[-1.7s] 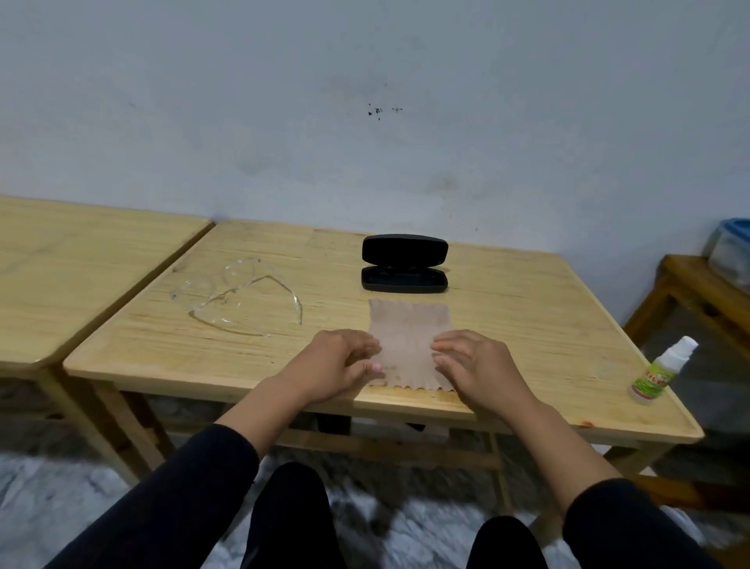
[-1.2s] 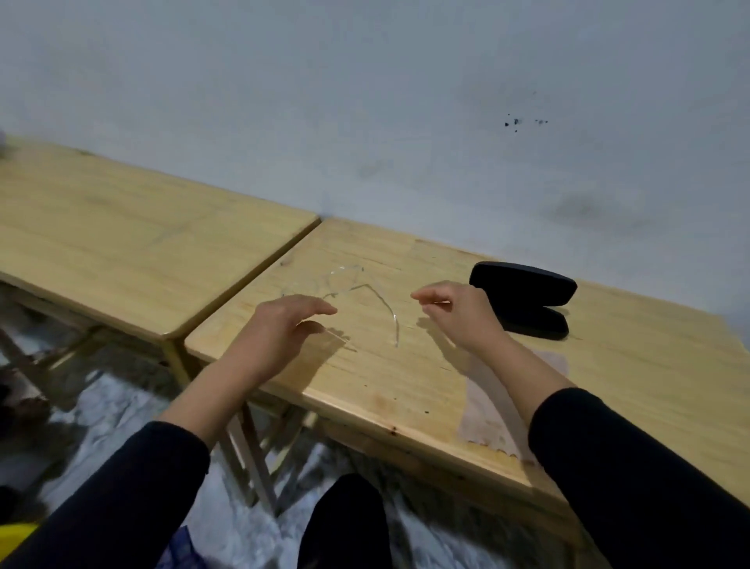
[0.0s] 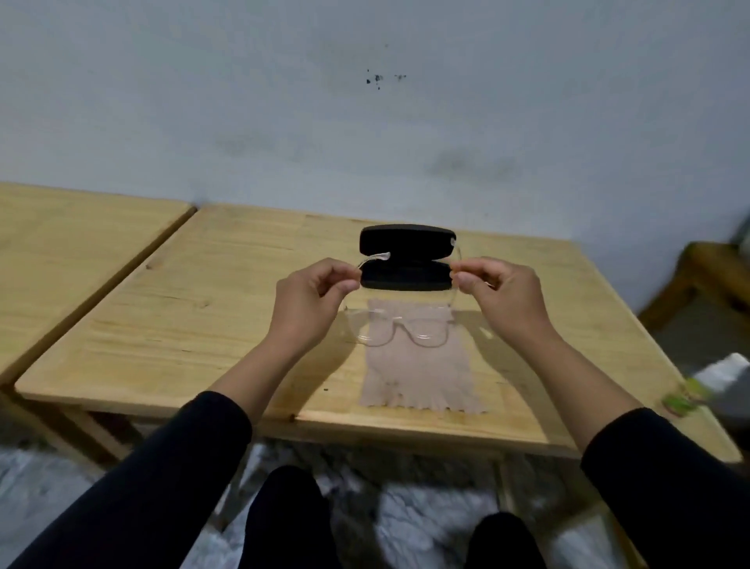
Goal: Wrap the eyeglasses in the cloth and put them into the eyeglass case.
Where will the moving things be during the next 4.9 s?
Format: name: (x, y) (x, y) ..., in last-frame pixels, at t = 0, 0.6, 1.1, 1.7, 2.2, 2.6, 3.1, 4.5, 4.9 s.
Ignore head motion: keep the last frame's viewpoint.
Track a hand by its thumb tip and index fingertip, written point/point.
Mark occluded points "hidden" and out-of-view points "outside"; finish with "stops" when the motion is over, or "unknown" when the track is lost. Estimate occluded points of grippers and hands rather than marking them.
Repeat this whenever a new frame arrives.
clear-framed eyeglasses: (400, 323) (415, 337) (412, 337) (413, 325) stops
beige cleaning cloth: (416, 358) (416, 358) (416, 358) (416, 356) (416, 338) (414, 331) (418, 331) (418, 331) (423, 338)
left hand: (354, 282)/(360, 273) (377, 299)/(386, 291) (378, 306)/(381, 289) (377, 407)/(382, 384) (375, 341)/(375, 338) (381, 315)/(370, 311) (352, 291)/(354, 292) (353, 282)/(369, 293) (388, 329)/(387, 319)
right hand: (457, 274)/(451, 262) (480, 305)/(474, 293) (475, 319)/(473, 295) (465, 409)/(453, 384) (464, 344)/(460, 345) (455, 334)/(460, 315) (489, 316)/(483, 309) (482, 291)/(464, 301) (463, 333)/(457, 329)

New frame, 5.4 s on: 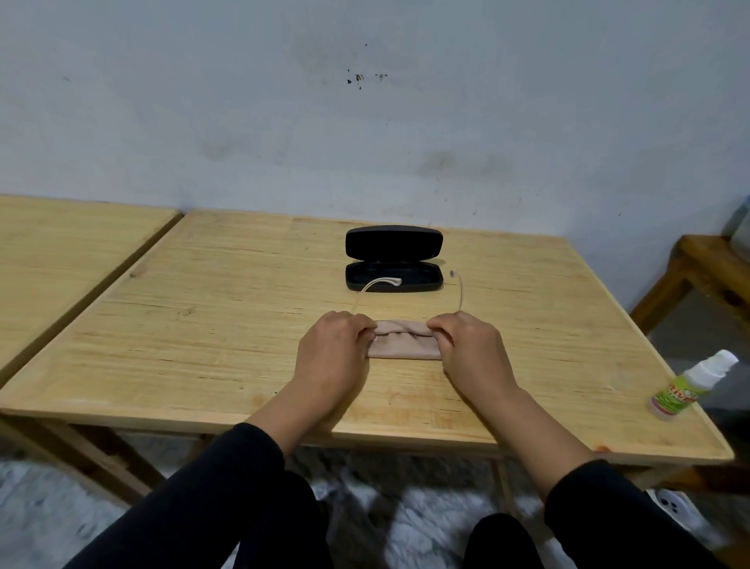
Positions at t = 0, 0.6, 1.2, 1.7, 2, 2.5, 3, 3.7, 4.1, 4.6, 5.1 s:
clear-framed eyeglasses: (404, 326) (404, 326) (400, 318) (405, 329) (400, 330) (398, 281) (397, 250) (393, 261) stops
beige cleaning cloth: (404, 340) (401, 343) (400, 341) (403, 348) (399, 349) (400, 301) (398, 266) (394, 273) stops
left hand: (371, 325)/(374, 316) (365, 358)/(366, 350) (352, 311)/(360, 306) (371, 320)/(378, 312) (364, 325)/(367, 313) (359, 278)/(367, 271) (358, 251)/(367, 242) (367, 261)/(358, 249) (370, 273)/(357, 253) (367, 285)/(343, 251) (366, 286)/(342, 250)
right hand: (439, 328)/(428, 318) (450, 359)/(434, 350) (450, 319)/(445, 309) (439, 328)/(434, 321) (433, 334)/(433, 319) (437, 285)/(432, 281) (429, 251)/(424, 248) (417, 269)/(424, 253) (421, 277)/(424, 258) (440, 238)/(434, 235) (436, 243)/(430, 243)

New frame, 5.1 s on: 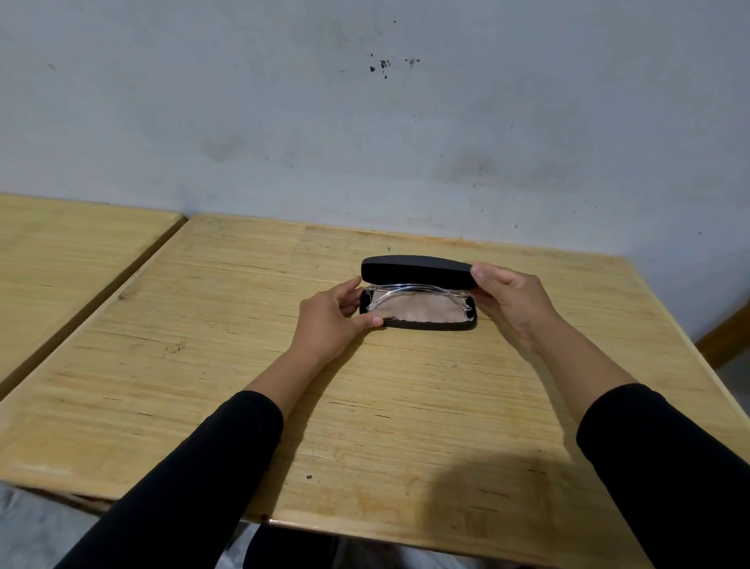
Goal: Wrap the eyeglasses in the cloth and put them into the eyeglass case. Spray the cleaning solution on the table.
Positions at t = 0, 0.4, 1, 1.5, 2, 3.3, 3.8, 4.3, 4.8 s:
black eyeglass case: (418, 292) (418, 296) (420, 302) (429, 266) (429, 237) (437, 244) stops
left hand: (383, 321)/(356, 274) (382, 322)/(356, 274) (379, 320)/(363, 277) (388, 277)/(376, 244) (396, 241)/(388, 215) (440, 214)/(418, 210) (694, 293)/(645, 254) (697, 475)/(664, 417) (710, 491)/(680, 431)
right hand: (470, 272)/(462, 269) (470, 285)/(463, 272) (470, 315)/(468, 285) (473, 278)/(482, 250) (466, 246)/(476, 225) (518, 257)/(534, 226) outside outside outside

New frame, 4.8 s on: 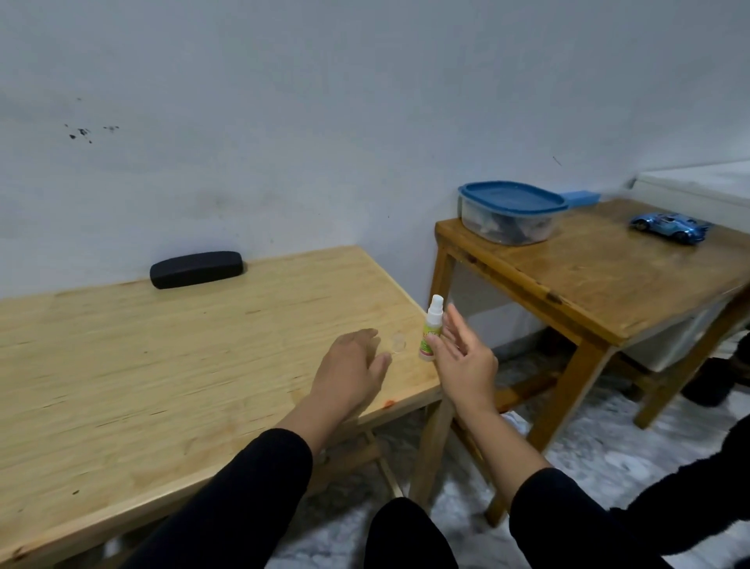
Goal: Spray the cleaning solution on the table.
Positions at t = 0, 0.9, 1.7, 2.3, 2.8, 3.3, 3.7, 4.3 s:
small spray bottle with green label: (431, 330) (435, 322) (430, 326) (430, 328) (365, 292) (269, 254) (251, 239) (248, 240)
small clear bottle cap: (400, 343) (442, 286) (435, 301) (435, 303) (368, 269) (268, 230) (249, 220) (244, 219)
left hand: (388, 347)/(374, 324) (444, 288)/(446, 267) (400, 341)/(391, 322) (399, 340)/(391, 322) (312, 305)/(304, 292) (209, 304)/(197, 294) stops
right hand: (430, 341)/(451, 307) (432, 337)/(443, 304) (429, 335)/(433, 291) (425, 337)/(433, 294) (361, 299)/(367, 255) (271, 260)/(269, 226) (255, 244)/(248, 213) (250, 246)/(245, 211)

